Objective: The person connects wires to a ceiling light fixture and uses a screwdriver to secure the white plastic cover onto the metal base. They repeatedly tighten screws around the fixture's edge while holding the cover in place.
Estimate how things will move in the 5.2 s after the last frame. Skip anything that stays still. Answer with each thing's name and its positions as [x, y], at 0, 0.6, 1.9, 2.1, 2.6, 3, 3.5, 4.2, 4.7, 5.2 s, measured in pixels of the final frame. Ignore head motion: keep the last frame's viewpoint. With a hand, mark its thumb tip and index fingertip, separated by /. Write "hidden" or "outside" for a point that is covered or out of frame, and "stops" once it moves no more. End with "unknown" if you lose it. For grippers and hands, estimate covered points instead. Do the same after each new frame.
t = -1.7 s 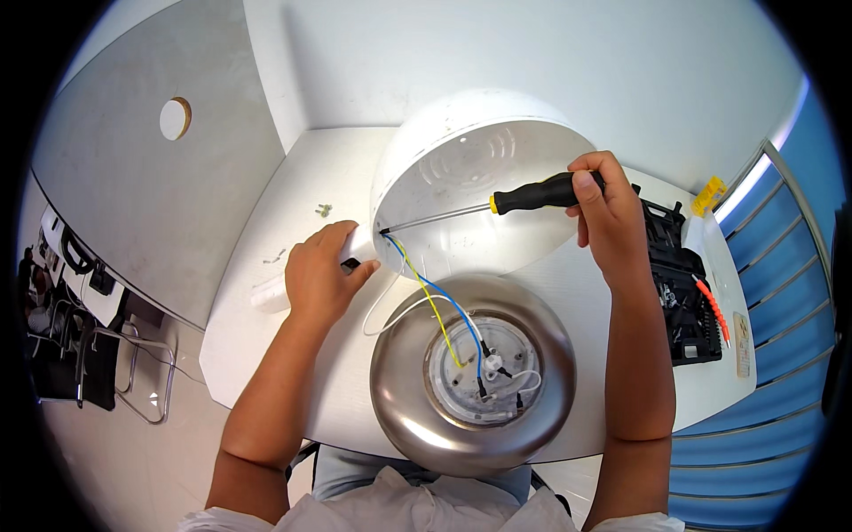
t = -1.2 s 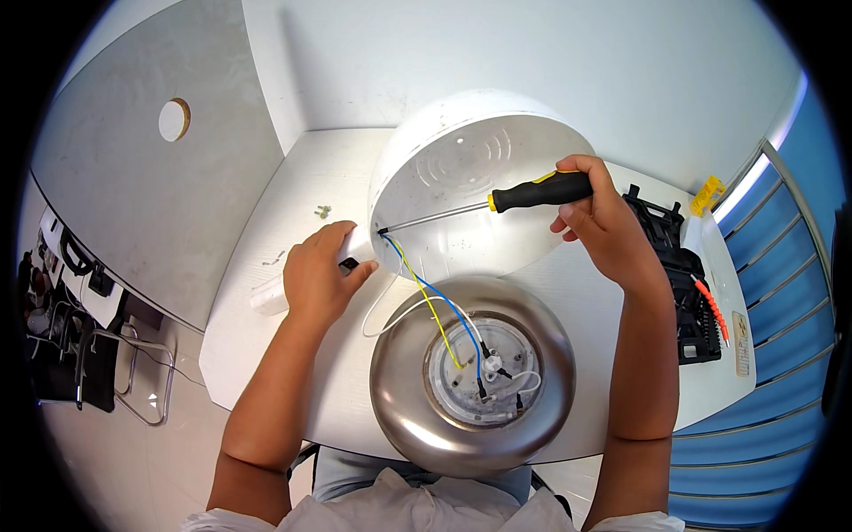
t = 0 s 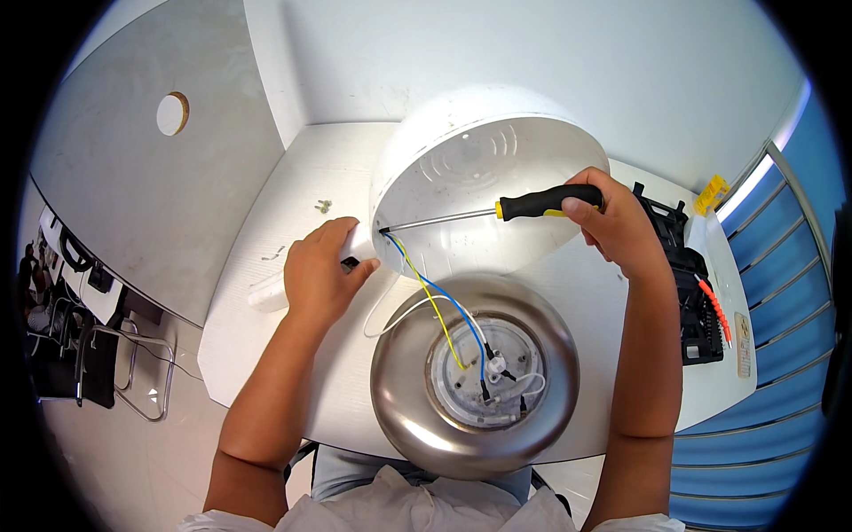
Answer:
black and yellow screwdriver: [516, 206] [512, 198] [510, 195] [508, 191] [507, 189] [510, 192] [511, 196] [511, 193] [517, 200] [694, 266]
right hand: [561, 200]/[566, 198] [571, 202]/[564, 177] [564, 175]/[555, 170] [574, 161]/[556, 160] [582, 163]/[554, 151] [574, 165]/[558, 162] [569, 167]/[554, 175] [578, 163]/[551, 172] [589, 160]/[570, 181] [727, 240]/[731, 254]

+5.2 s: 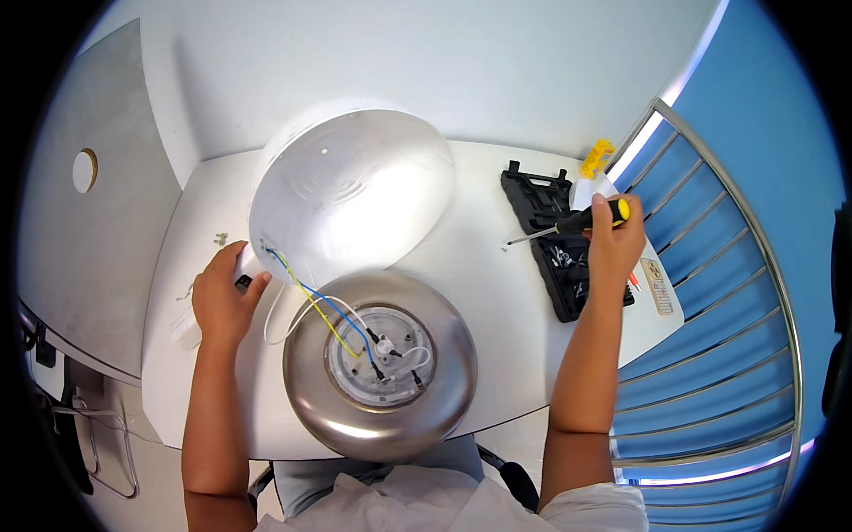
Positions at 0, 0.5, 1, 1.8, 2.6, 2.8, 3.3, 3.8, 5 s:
black and yellow screwdriver: [570, 225] [568, 230] [393, 229] [338, 234] [339, 236] [339, 237] [336, 234] [409, 182] hidden
small metal screw: [505, 249] [498, 245] [270, 280] [264, 268] [274, 271] [264, 273] [263, 273] [302, 237] hidden
left hand: [263, 279]/[242, 247] [257, 273]/[237, 247] [250, 267]/[254, 271] [261, 282]/[260, 275] [264, 278]/[270, 268] [264, 279]/[270, 268] [261, 279]/[268, 270] [270, 280]/[246, 240] [271, 284]/[250, 245]
right hand: [598, 194]/[608, 206] [603, 203]/[607, 211] [486, 187]/[481, 163] [409, 206]/[415, 175] unknown

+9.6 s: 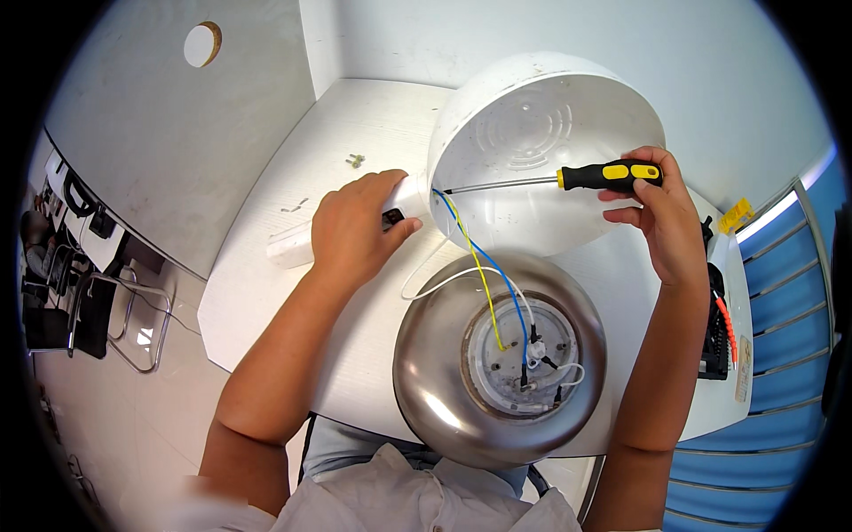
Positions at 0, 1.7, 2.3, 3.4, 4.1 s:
right hand: [639, 161]/[633, 145] [633, 169]/[638, 148] [627, 163]/[624, 166] [629, 168]/[624, 160] [617, 184]/[619, 170]

